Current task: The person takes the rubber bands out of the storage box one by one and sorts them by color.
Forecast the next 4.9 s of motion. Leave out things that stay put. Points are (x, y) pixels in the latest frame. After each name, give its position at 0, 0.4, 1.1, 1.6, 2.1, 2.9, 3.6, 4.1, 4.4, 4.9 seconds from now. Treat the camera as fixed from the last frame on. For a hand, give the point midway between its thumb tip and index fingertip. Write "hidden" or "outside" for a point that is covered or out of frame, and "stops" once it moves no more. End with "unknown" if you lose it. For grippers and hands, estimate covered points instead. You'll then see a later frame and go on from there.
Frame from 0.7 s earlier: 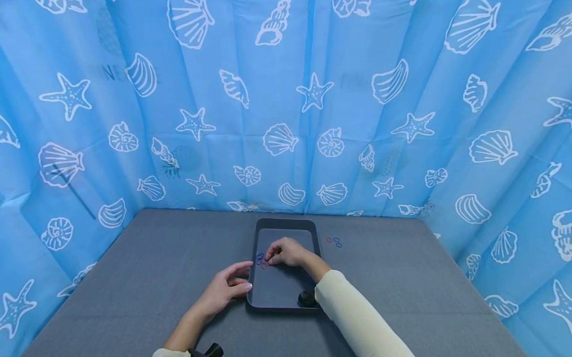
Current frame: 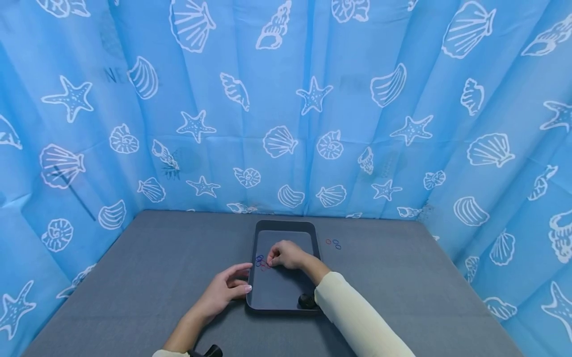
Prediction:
red rubber band: (268, 265) (271, 263) (279, 250) (295, 244) (314, 245) (329, 247) stops
right hand: (275, 263) (277, 259) (286, 246) (302, 240) (320, 241) (337, 245) (335, 245) (334, 243) (338, 241) (335, 233)

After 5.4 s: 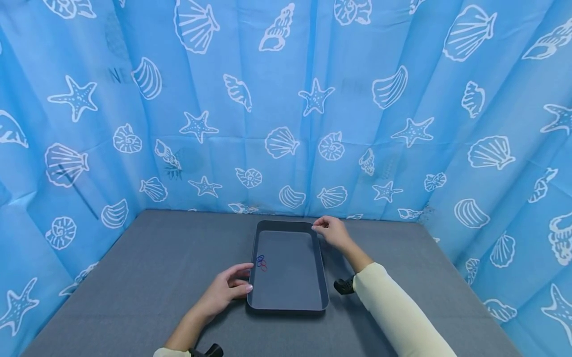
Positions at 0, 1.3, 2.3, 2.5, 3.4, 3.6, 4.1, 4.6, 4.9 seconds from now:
red rubber band: (262, 264) (262, 264) (263, 263) (263, 264) (273, 256) (278, 254) (298, 256) (315, 255) (324, 258)
right hand: (319, 227) (274, 249) (269, 261) (269, 261) (280, 252) (285, 252) (303, 253) (321, 251) (330, 254)

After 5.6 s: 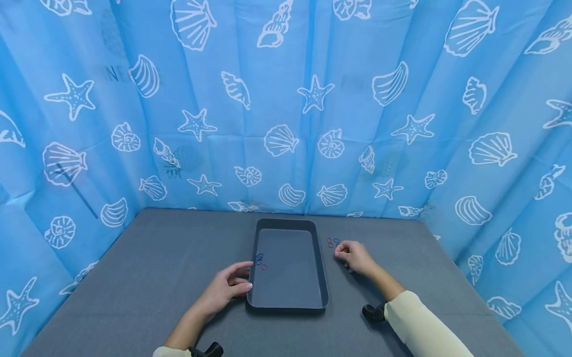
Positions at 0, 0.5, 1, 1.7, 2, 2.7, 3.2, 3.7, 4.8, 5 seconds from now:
right hand: (342, 254) (340, 250) (339, 250) (340, 247) (341, 241) (325, 223) (310, 223) (294, 232) (271, 260) (270, 261)

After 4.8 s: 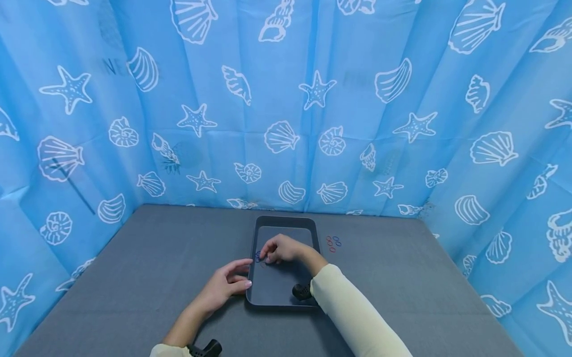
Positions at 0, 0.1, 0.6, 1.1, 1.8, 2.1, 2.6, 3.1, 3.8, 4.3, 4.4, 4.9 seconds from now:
red rubber band: (264, 265) (264, 265) (264, 265) (264, 265) (265, 262) (267, 260) (274, 252) (290, 243) (316, 244) (328, 252) (330, 254) (333, 256)
right hand: (270, 258) (270, 260) (269, 262) (270, 263) (271, 260) (274, 256) (280, 249) (295, 240) (322, 240) (334, 248) (337, 251) (340, 255)

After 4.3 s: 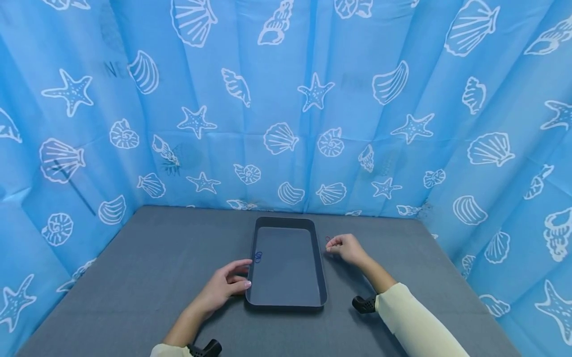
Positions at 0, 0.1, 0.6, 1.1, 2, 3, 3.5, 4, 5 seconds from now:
right hand: (333, 249) (336, 251) (339, 255) (339, 253) (337, 238) (300, 231) (279, 238) (267, 246) unknown

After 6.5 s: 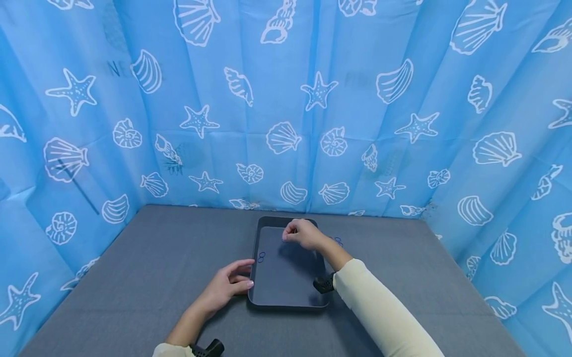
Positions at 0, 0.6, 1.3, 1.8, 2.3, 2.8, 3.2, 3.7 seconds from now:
blue rubber band: (283, 241) (298, 236) (320, 242) (330, 246) (337, 250) (341, 252) stops
right hand: (289, 238) (303, 232) (326, 238) (336, 243) (343, 246) (347, 248) stops

